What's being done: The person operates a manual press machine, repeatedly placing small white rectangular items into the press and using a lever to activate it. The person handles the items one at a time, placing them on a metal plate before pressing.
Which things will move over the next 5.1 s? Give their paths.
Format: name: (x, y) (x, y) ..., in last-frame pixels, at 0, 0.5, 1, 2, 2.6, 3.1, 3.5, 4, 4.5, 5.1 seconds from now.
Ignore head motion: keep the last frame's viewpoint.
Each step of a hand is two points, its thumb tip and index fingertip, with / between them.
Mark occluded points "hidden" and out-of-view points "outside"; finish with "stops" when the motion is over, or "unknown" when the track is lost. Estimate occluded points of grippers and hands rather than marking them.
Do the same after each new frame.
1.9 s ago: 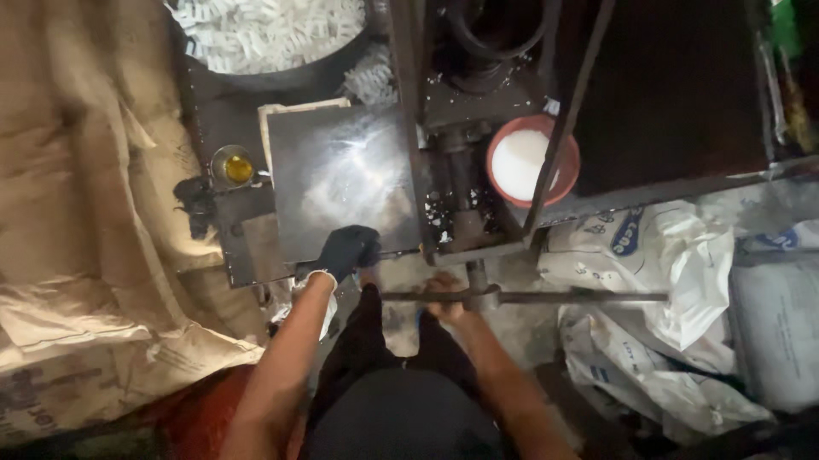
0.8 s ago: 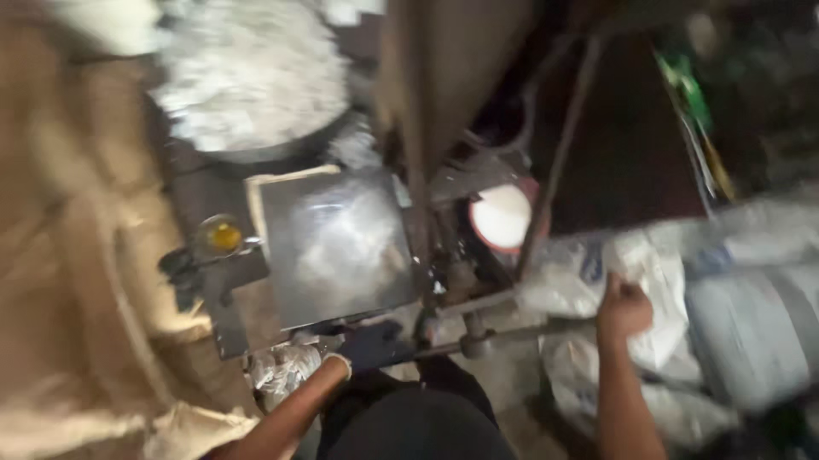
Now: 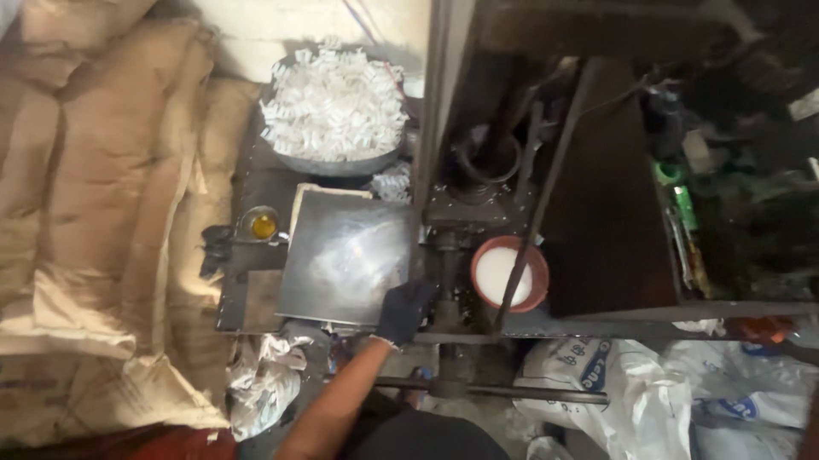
handful of white plastic granules: hidden hidden hidden hidden hidden hidden hidden hidden (514, 275) (570, 239)

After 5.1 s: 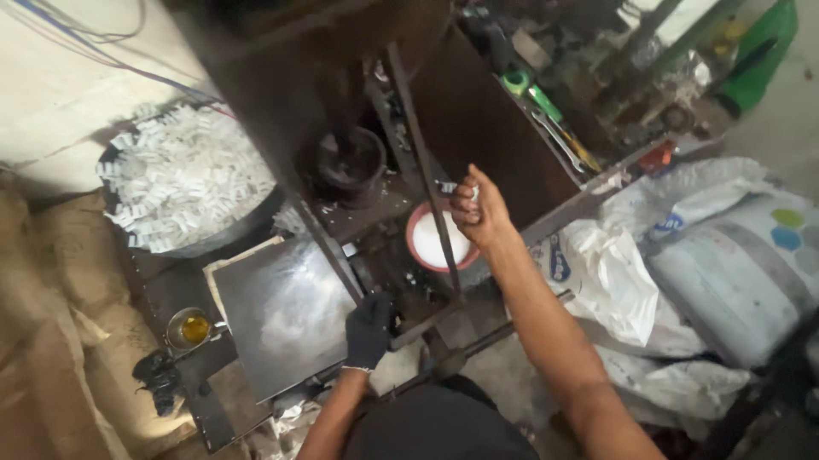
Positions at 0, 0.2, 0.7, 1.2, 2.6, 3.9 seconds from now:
steel T-bar screw handle: (454, 358) (454, 358) (454, 358) (454, 358) (449, 362) (433, 357)
handful of white plastic granules: (472, 194) (451, 150) (397, 122) hidden hidden hidden
left hand: (386, 300)/(392, 301) (393, 297)/(397, 309) (392, 298)/(391, 296) (397, 300)/(399, 303) (373, 411)/(365, 413) (305, 335)/(313, 336)
right hand: (471, 166)/(476, 185) (454, 115)/(454, 140) (411, 76)/(393, 83) (433, 63)/(428, 91) (583, 265)/(573, 285) (332, 384)/(335, 386)

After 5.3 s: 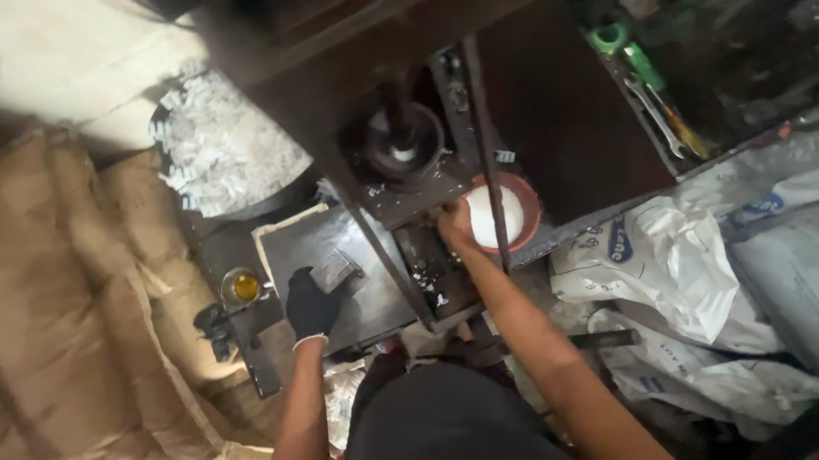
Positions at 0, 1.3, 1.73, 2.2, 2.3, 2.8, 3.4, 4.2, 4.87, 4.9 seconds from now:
steel mold block with pins: (335, 271) (311, 295) (316, 298) (319, 292) (319, 292) (319, 292) (322, 291) (309, 282) (346, 289) (346, 289)
flat steel mold plate: hidden hidden (329, 309) (350, 315) (354, 300) hidden hidden (369, 295) stops
left hand: (342, 286)/(312, 268) (314, 305)/(298, 294) (307, 339)/(313, 334) (361, 329)/(347, 308) (365, 308)/(355, 294) (386, 239)/(383, 228) (337, 308)/(319, 271) (296, 295)/(317, 260) (359, 306)/(348, 266) (359, 306)/(348, 266)
right hand: (435, 209)/(429, 207) (427, 282)/(428, 273) (327, 325)/(351, 272) (354, 336)/(364, 296) (378, 328)/(378, 307) (447, 272)/(451, 267) (445, 272)/(450, 266) stops

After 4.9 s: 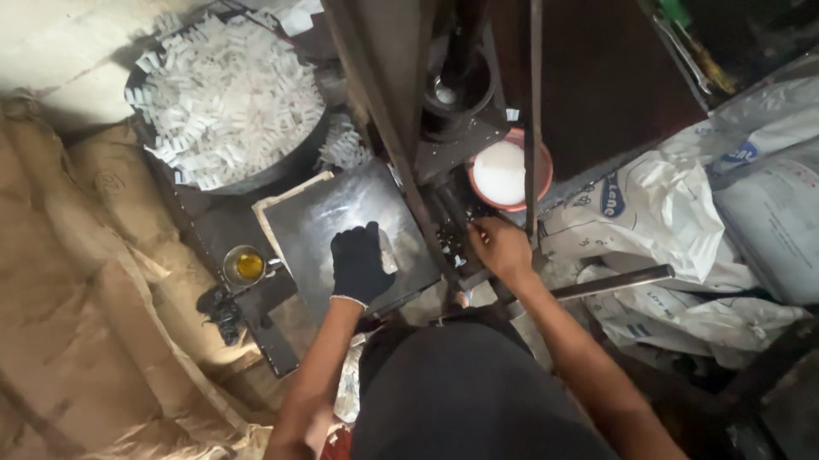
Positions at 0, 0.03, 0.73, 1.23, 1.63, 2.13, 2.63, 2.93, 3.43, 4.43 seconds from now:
steel mold block with pins: (374, 248) (373, 248) (335, 268) (333, 262) (334, 262) (316, 266) (307, 279) (312, 284) (328, 270) (328, 270)
flat steel mold plate: (406, 249) (406, 249) hidden hidden hidden hidden hidden hidden hidden (368, 253)
small white molded plastic piece: hidden hidden hidden (359, 263) (368, 268) (299, 204) hidden hidden hidden hidden
left hand: (388, 265)/(374, 225) (388, 264)/(374, 224) (325, 248)/(316, 235) (325, 244)/(315, 235) (326, 247)/(316, 239) (327, 290)/(301, 275) (349, 289)/(301, 272) (344, 284)/(321, 273) (393, 281)/(386, 276) (371, 280)/(354, 266)
right hand: (471, 225)/(474, 220) (470, 225)/(474, 220) (365, 270)/(368, 272) (374, 266)/(373, 269) (389, 270)/(388, 272) (327, 204)/(329, 210) (347, 251)/(312, 232) (342, 251)/(322, 245) (420, 276)/(414, 268) (397, 272)/(395, 241)

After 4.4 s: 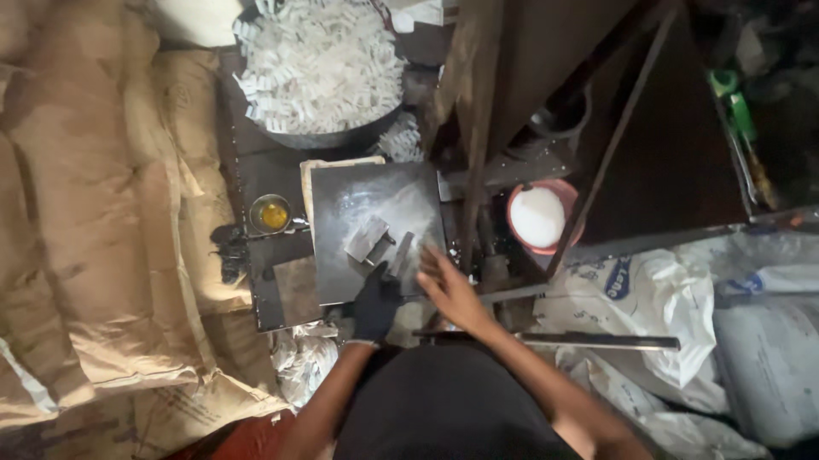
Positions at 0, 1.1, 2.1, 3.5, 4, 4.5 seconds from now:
steel T-bar screw handle: (514, 339) (514, 339) (514, 339) (515, 334) (528, 326) (552, 351)
steel mold block with pins: (369, 240) (421, 199) (459, 187) hidden hidden hidden
left hand: (392, 280)/(381, 262) (431, 222)/(418, 192) (456, 205)/(454, 194) (440, 361)/(430, 359) (464, 319)/(457, 301) (484, 256)/(488, 259)
right hand: (423, 278)/(431, 251) (518, 252)/(521, 248) (517, 251)/(521, 250) (701, 299)/(685, 311) (652, 293)/(657, 303) outside

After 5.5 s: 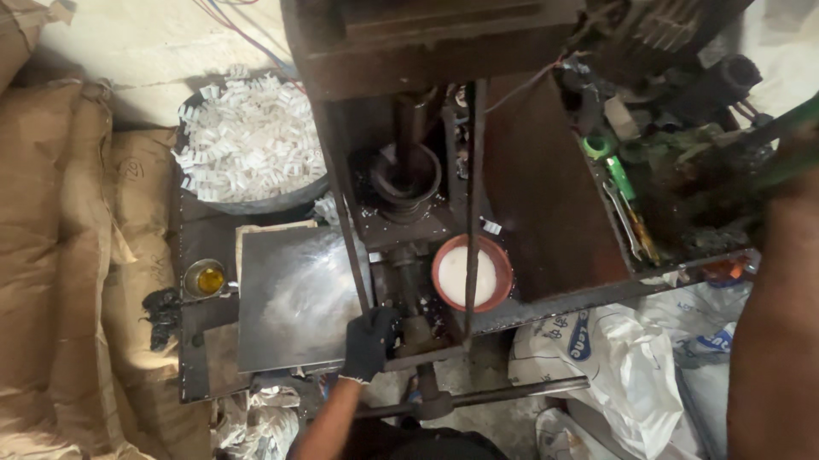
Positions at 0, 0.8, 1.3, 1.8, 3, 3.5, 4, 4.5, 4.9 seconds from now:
steel T-bar screw handle: (433, 405) (433, 405) (433, 405) (433, 405) (428, 397) (430, 387) (424, 378) (432, 384) (432, 384)
long green press lever: (761, 172) (760, 186) (753, 192) (770, 127) hidden hidden hidden hidden hidden
left hand: (388, 312)/(396, 317) (392, 312)/(398, 310) (391, 308)/(399, 310) (389, 307)/(393, 314) (348, 418)/(340, 417) (369, 382)/(369, 365) (347, 354)/(358, 350) (332, 320)/(337, 324) (372, 255)/(366, 239)
right hand: (788, 129)/(782, 138) (774, 130)/(770, 141) (768, 132)/(765, 145) (771, 123)/(768, 139) (631, 328)/(624, 326) (602, 353)/(585, 375) (275, 411)/(281, 411) (359, 332)/(361, 340) (430, 238)/(425, 236)

